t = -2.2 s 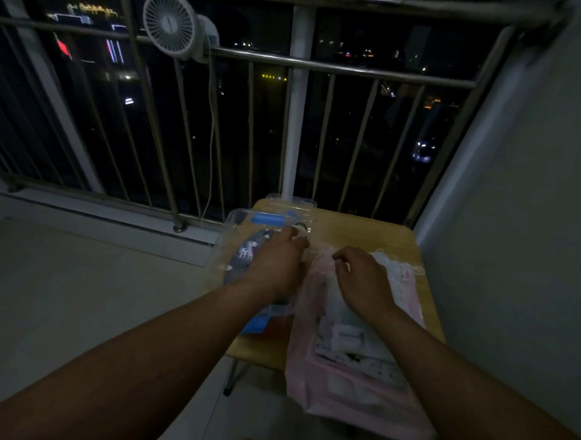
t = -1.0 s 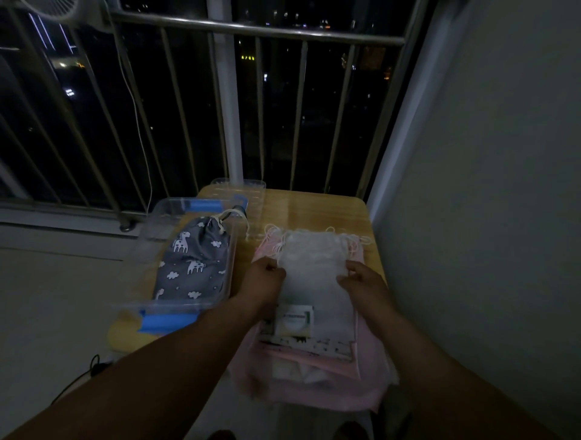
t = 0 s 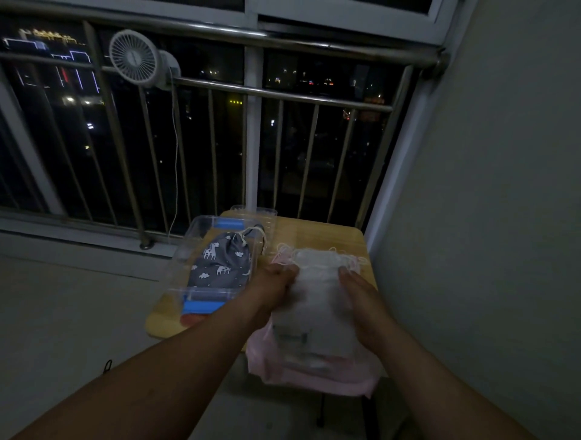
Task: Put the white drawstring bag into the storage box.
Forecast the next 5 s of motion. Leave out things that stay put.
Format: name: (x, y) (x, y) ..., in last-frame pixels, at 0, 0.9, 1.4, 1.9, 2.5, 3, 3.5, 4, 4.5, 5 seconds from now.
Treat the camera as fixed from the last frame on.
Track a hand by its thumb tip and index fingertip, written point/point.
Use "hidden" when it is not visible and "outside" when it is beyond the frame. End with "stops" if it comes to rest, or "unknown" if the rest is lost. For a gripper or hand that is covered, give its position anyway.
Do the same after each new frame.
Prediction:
white drawstring bag with white packet: (315, 308) (310, 327) (314, 316) (302, 337) (307, 351) (292, 353) (301, 350) (300, 350) (303, 354) (304, 355)
left hand: (295, 267)/(301, 277) (278, 263)/(280, 270) (326, 242)/(330, 260) (311, 249)/(315, 267) (307, 246)/(316, 262) (298, 252)/(304, 268) (298, 296)/(301, 283) (299, 313)/(302, 308) (296, 303)/(293, 314) (301, 309)/(301, 311)
right hand: (339, 269)/(328, 270) (351, 281)/(354, 284) (327, 248)/(312, 252) (306, 288)/(299, 291) (303, 298)/(296, 301) (300, 302)/(288, 305) (305, 300)/(299, 304) stops

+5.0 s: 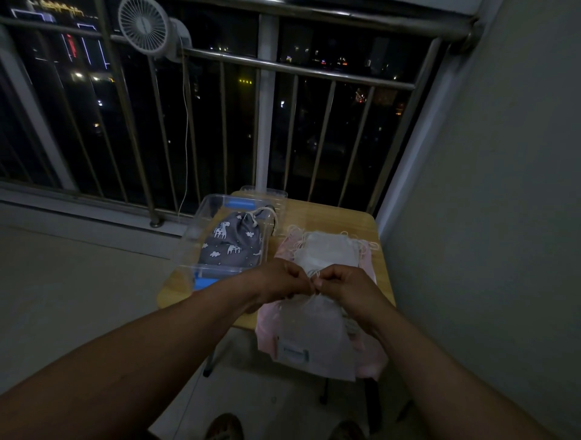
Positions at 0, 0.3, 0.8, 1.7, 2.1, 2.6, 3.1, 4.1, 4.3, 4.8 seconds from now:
white drawstring bag with white packet: (314, 336) (314, 336) (306, 337) (310, 311) (316, 297) (243, 214) (236, 249) (230, 247) stops
white drawstring bag with green packet: (329, 250) (329, 250) (329, 250) (329, 250) (329, 250) (329, 250) (329, 250) (330, 260) (331, 262) (335, 271)
left hand: (312, 291)/(311, 292) (314, 290)/(308, 285) (314, 288)/(307, 292) (295, 272)/(306, 283) (303, 260)/(308, 268) (217, 185)/(213, 179) (239, 242)/(245, 237) (306, 257)/(303, 253) (314, 253)/(313, 255) (309, 258)/(322, 254)
right hand: (315, 282)/(311, 282) (316, 282)/(312, 283) (312, 282)/(307, 282) (336, 268)/(327, 264) (339, 246)/(334, 248) (266, 217)/(266, 228) (262, 228)/(256, 231) (355, 273)/(353, 264) (352, 274)/(353, 266) (347, 250)/(340, 251)

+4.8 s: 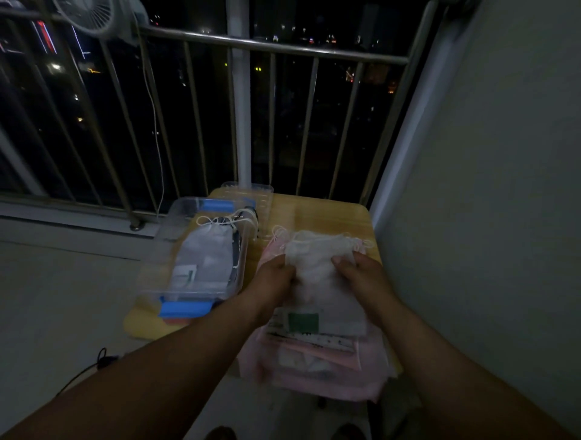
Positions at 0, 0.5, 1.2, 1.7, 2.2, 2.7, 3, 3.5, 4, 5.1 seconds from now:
white drawstring bag with green packet: (321, 289) (314, 320) (310, 347) (308, 341) (301, 363) (290, 365) (273, 394) (278, 378) (282, 372) (271, 388)
left hand: (294, 269)/(308, 263) (287, 256)/(302, 256) (297, 244)/(297, 274) (303, 254)/(308, 249) (295, 252)/(297, 257) (282, 249)/(286, 269) (294, 234)/(311, 255) (301, 284)/(307, 284) (297, 288)/(293, 302) (301, 288)/(301, 293)
right hand: (337, 256)/(329, 258) (337, 258)/(326, 255) (348, 260)/(346, 265) (315, 270)/(311, 277) (294, 275)/(288, 276) (301, 282)/(288, 290) (287, 303)/(284, 310) (301, 295)/(296, 303) (299, 286)/(297, 292) (295, 285)/(284, 288)

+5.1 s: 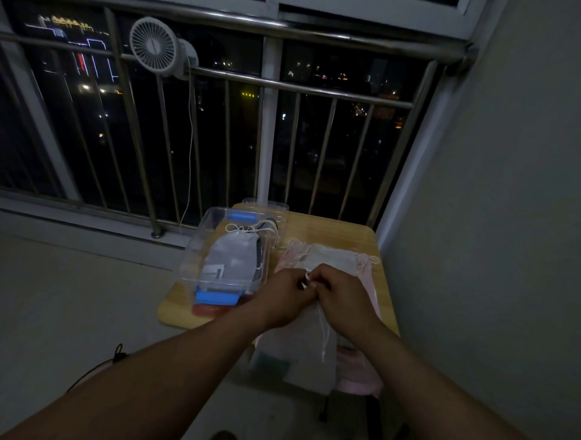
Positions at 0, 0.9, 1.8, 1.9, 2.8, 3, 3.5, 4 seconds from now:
white drawstring bag with green packet: (298, 350) (321, 323) (330, 328) (334, 324) (238, 244) (233, 259) (244, 279) (237, 267)
left hand: (318, 285)/(318, 289) (306, 271)/(305, 281) (315, 279)/(314, 289) (317, 282)/(317, 296) (212, 227)/(207, 226) (233, 240)/(234, 224) (248, 267)/(257, 251) (255, 242)/(263, 229)
right hand: (313, 281)/(305, 282) (334, 264)/(330, 272) (341, 273)/(338, 286) (349, 270)/(346, 282) (265, 245)/(271, 249) (252, 244)/(255, 236) (268, 238)/(264, 230) (329, 263)/(328, 256)

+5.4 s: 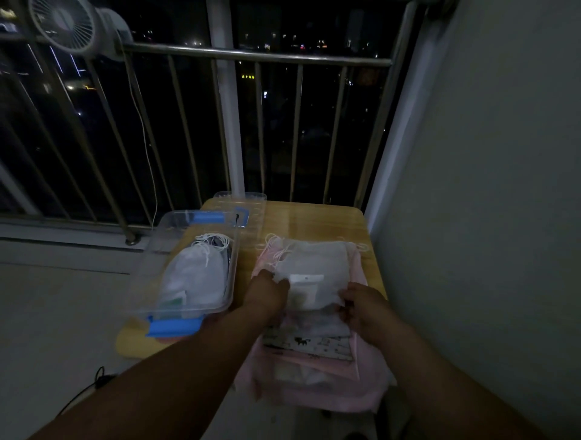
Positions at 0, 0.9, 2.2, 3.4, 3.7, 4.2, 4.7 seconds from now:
white drawstring bag with white carded item: (314, 283) (318, 309) (311, 355) (309, 407) (302, 400) (296, 406) outside
left hand: (286, 280)/(277, 279) (295, 275)/(296, 298) (279, 280)/(290, 281) (302, 259)/(310, 274) (273, 251)/(291, 283) (270, 271)/(279, 286) (301, 275)/(316, 290)
right hand: (339, 297)/(335, 293) (347, 309)/(323, 294) (329, 284)/(322, 280) (305, 310)/(297, 316) (303, 308)/(293, 310) (300, 321)/(292, 323) (293, 341)/(282, 346)

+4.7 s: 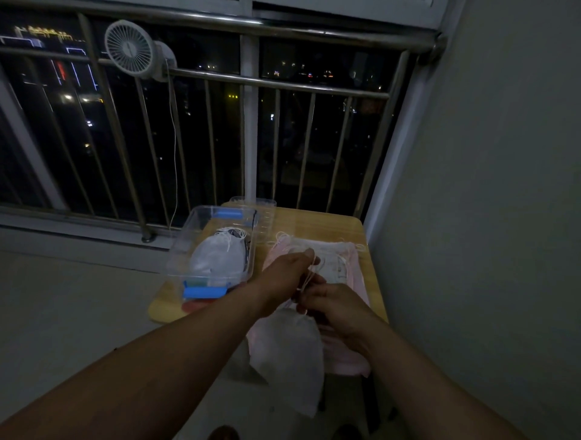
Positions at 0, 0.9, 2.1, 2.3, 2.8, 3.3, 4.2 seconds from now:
white drawstring bag with white carded item: (290, 357) (307, 347) (298, 341) (316, 343) (308, 346) (314, 330) (308, 292)
left hand: (312, 249)/(322, 265) (306, 291)/(306, 300) (308, 284)/(306, 293) (313, 282)/(317, 291) (310, 276)/(308, 293) (298, 270)/(301, 283) (291, 256)/(295, 268)
right hand: (303, 302)/(294, 305) (310, 285)/(306, 287) (306, 280)/(298, 283) (312, 280)/(308, 282) (319, 272)/(312, 279) (331, 266)/(322, 272) (328, 254)/(319, 262)

